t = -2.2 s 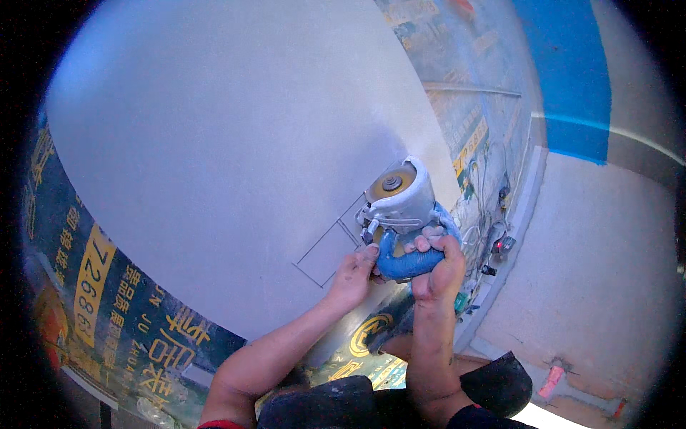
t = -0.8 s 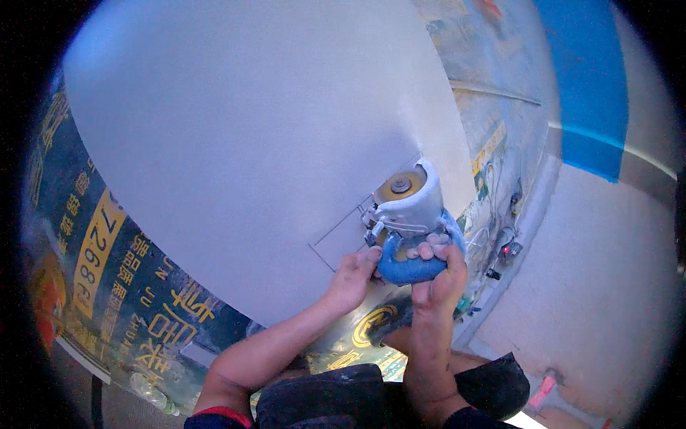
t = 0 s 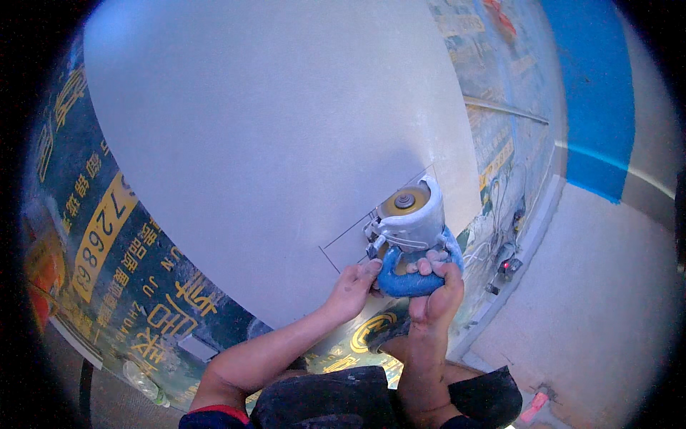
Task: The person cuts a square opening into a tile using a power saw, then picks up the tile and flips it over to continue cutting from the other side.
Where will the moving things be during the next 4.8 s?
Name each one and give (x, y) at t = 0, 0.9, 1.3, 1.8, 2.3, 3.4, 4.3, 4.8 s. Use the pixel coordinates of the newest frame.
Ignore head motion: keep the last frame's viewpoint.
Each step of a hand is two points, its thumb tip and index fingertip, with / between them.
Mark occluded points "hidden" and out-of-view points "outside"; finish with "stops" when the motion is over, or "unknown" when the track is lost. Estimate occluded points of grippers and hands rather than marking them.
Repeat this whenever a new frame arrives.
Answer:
large light grey tile: (270, 131) (270, 131) (270, 131) (270, 131) (290, 92) (277, 77) (382, 120) (485, 137)
power saw with blue handle: (414, 233) (410, 234) (467, 241) (501, 250) (467, 272) (479, 271) stops
left hand: (377, 264)/(384, 280) (375, 263)/(376, 288) (410, 297)/(408, 308) (164, 255)/(165, 253) (171, 246)/(187, 231) (204, 258)/(197, 232) (390, 405)/(406, 400) (669, 300)/(679, 261)
right hand: (438, 265)/(441, 253) (433, 268)/(437, 256) (498, 272)/(494, 262) (533, 249)/(528, 246) (482, 295)/(482, 293) (373, 315)/(367, 311) (462, 313)/(435, 314) (521, 294)/(496, 301)

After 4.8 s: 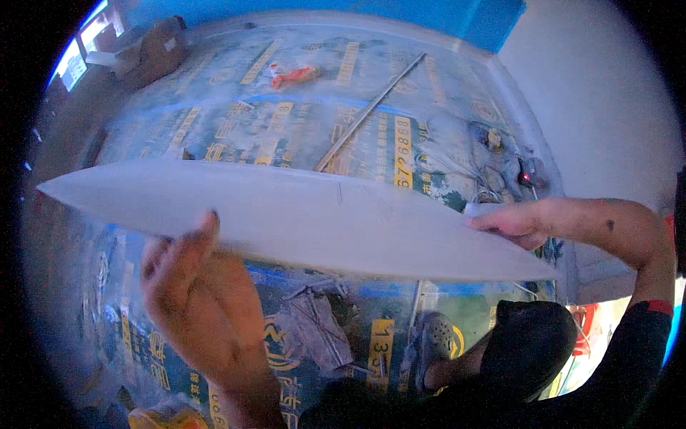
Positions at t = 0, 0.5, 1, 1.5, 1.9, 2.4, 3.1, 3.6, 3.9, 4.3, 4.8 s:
large light grey tile: (284, 212) (318, 92) (317, 84) (319, 83) (305, 87) (317, 89) (311, 83) stops
power saw with blue handle: (482, 209) (482, 209) (482, 209) (477, 246) (492, 221) (428, 186) (357, 173) (356, 168) stops
left hand: (197, 231)/(190, 209) outside/(237, 35) outside outside outside outside outside outside outside outside outside
right hand: (467, 224)/(464, 250) (481, 133)/(496, 148) (529, 192)/(523, 202) (512, 237)/(502, 239) (521, 209)/(510, 210) (466, 183)/(454, 179) (348, 184)/(365, 178) (345, 179)/(360, 173) (342, 180)/(356, 174) (342, 180)/(355, 174) (337, 178)/(353, 175)

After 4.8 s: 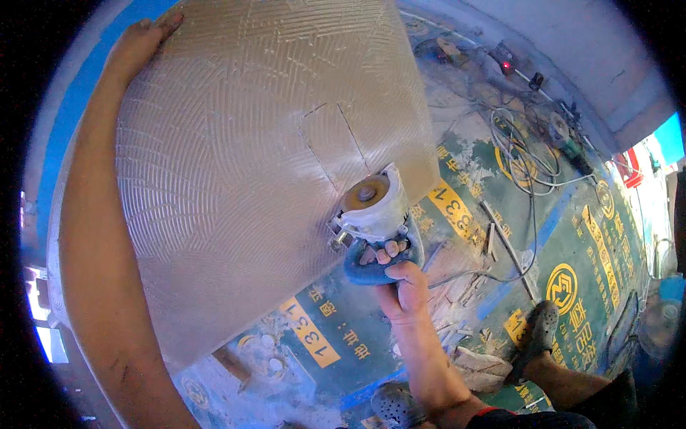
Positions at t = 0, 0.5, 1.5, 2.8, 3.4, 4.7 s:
large light grey tile: (230, 161) (233, 161) (223, 158) (212, 163) (203, 169) (231, 178)
power saw with blue handle: (376, 222) (375, 221) (411, 201) (367, 184) (377, 193) (425, 115)
left hand: (167, 27)/(160, 28) (173, 18)/(152, 31) (170, 20)/(142, 27) (163, 6)/(115, 19) (167, 7)/(125, 20) (167, 13)/(147, 10)
right hand: (392, 272)/(403, 250) (390, 269)/(402, 248) (460, 272)/(461, 238) (404, 255)/(416, 219) (416, 273)/(430, 229) (466, 165)/(462, 144)

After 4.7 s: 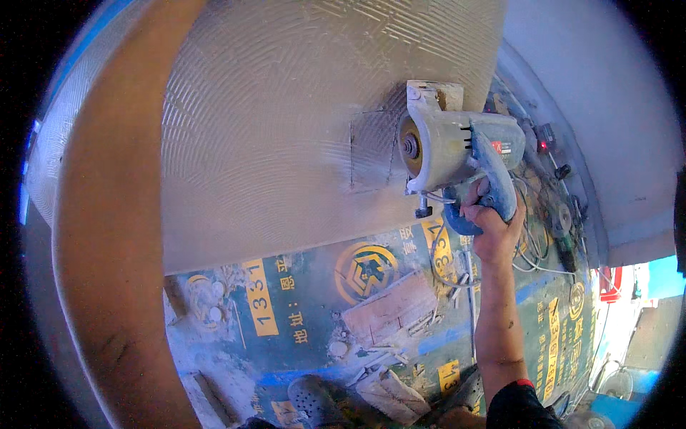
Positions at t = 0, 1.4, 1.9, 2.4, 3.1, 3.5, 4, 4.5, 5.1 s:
large light grey tile: (263, 123) (264, 123) hidden hidden hidden hidden hidden hidden (280, 117)
power saw with blue handle: (459, 153) (446, 156) (437, 179) (438, 197) (409, 195) (405, 196) (415, 195) (420, 157) (414, 150)
right hand: (474, 211)/(479, 193) (453, 214)/(460, 196) (440, 233)/(446, 217) (446, 246)/(456, 230) (417, 252)/(425, 236) (412, 251)/(419, 237) (421, 255)/(430, 238) (431, 224)/(438, 204) (423, 216)/(430, 197)

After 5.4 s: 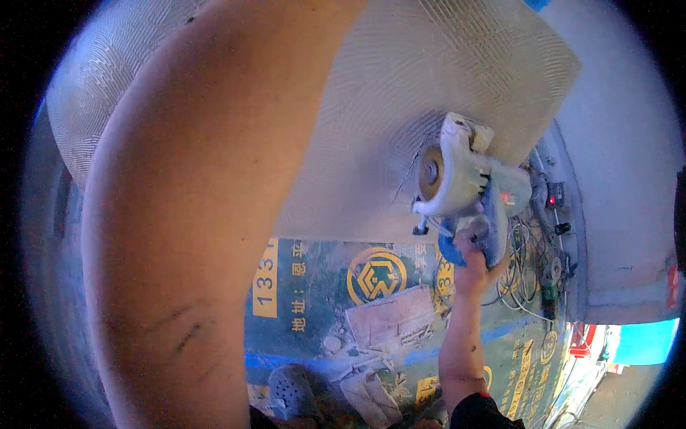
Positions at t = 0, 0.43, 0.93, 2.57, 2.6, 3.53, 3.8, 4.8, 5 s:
large light grey tile: (348, 107) (350, 112) (353, 117) (262, 366) (264, 366) (263, 368) (259, 370) (208, 336) (186, 286)
power saw with blue handle: (467, 186) (500, 257) (500, 285) (508, 284) stops
right hand: (470, 243)/(481, 227) (513, 308)/(521, 284) (531, 295)/(526, 292) (524, 382)/(519, 356) (521, 381)/(517, 357) (417, 281)/(419, 280) (428, 273)/(425, 279) outside (406, 404)/(342, 385)

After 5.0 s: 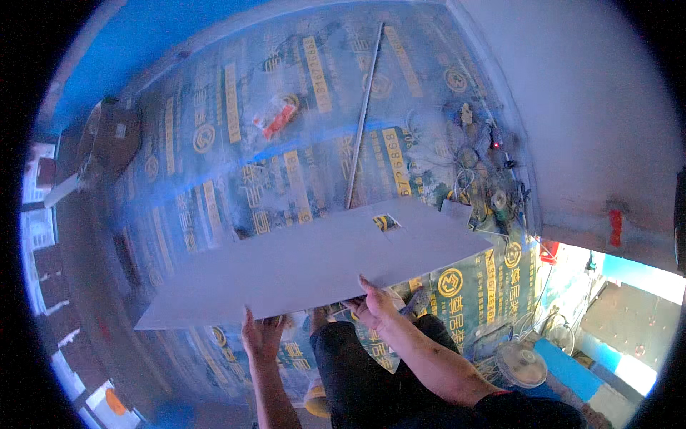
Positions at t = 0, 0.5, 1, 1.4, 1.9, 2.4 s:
large light grey tile: (311, 266) (291, 274) (284, 258) (269, 247) (461, 282) (588, 199)
left hand: (241, 312)/(250, 304) (176, 323)/(187, 321) (173, 304)/(183, 302) (142, 347)/(142, 320) outside (645, 331)/(659, 314)
right hand: (362, 275)/(353, 277) (369, 292)/(370, 295) (386, 306)/(381, 308) (360, 311)/(355, 312) (419, 330)/(412, 335) (494, 333)/(487, 331)

